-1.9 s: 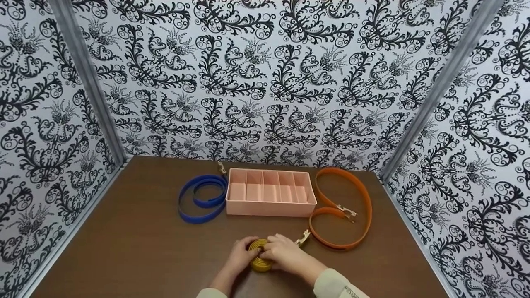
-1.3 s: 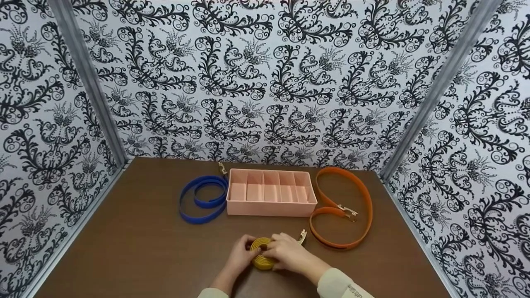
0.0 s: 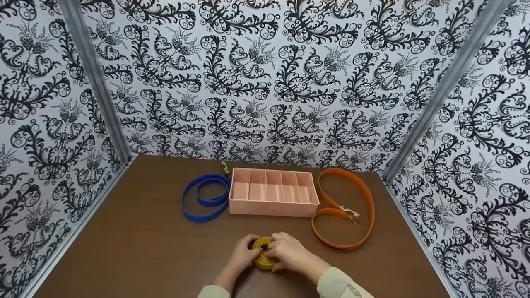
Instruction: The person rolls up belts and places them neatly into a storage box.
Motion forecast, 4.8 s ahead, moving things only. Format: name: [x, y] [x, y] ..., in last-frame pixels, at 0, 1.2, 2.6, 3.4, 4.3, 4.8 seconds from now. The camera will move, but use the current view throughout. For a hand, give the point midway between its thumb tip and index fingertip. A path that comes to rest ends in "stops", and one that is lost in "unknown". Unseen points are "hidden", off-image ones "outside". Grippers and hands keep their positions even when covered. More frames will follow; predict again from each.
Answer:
yellow belt: [264, 252] [261, 256] [266, 256] [263, 230] [240, 184] [239, 179]
left hand: [264, 247] [263, 247] [264, 257] [255, 239] [238, 192] [239, 189]
right hand: [269, 268] [269, 271] [271, 264] [285, 212] [295, 213] [296, 213]

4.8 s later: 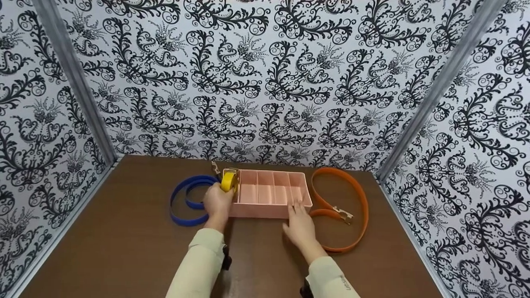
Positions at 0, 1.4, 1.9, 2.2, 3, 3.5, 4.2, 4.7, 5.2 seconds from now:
orange belt: [340, 209] [340, 209] [340, 209] [340, 209] [337, 211] [330, 219] [323, 249] [312, 248] [312, 249]
left hand: [229, 192] [235, 194] [230, 193] [233, 195] [247, 240] [263, 250] [267, 238] [253, 236] [240, 229]
right hand: [288, 216] [288, 215] [289, 216] [289, 217] [312, 243] [297, 253] [269, 261] [266, 265] [273, 262]

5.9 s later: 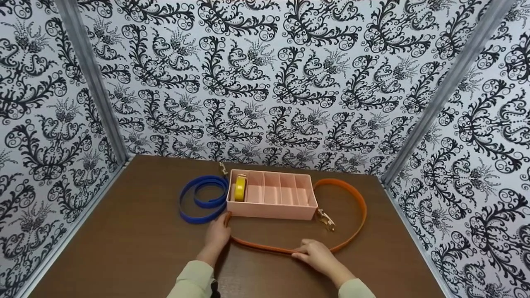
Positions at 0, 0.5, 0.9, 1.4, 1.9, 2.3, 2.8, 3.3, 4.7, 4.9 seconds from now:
left hand: [230, 223] [228, 221] [232, 228] [239, 229] [240, 230] [244, 233] [249, 239] unknown

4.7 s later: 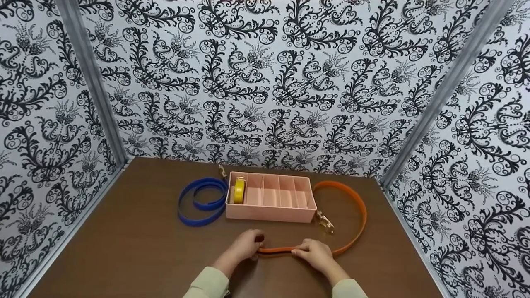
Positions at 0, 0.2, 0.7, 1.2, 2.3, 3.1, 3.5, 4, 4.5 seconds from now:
orange belt: [284, 249] [283, 250] [283, 251] [274, 251] [268, 245] stops
left hand: [265, 243] [267, 248] [272, 256] [273, 256] [266, 244] stops
right hand: [293, 254] [293, 254] [293, 255] [276, 258] [267, 258] [271, 261] [269, 260] stops

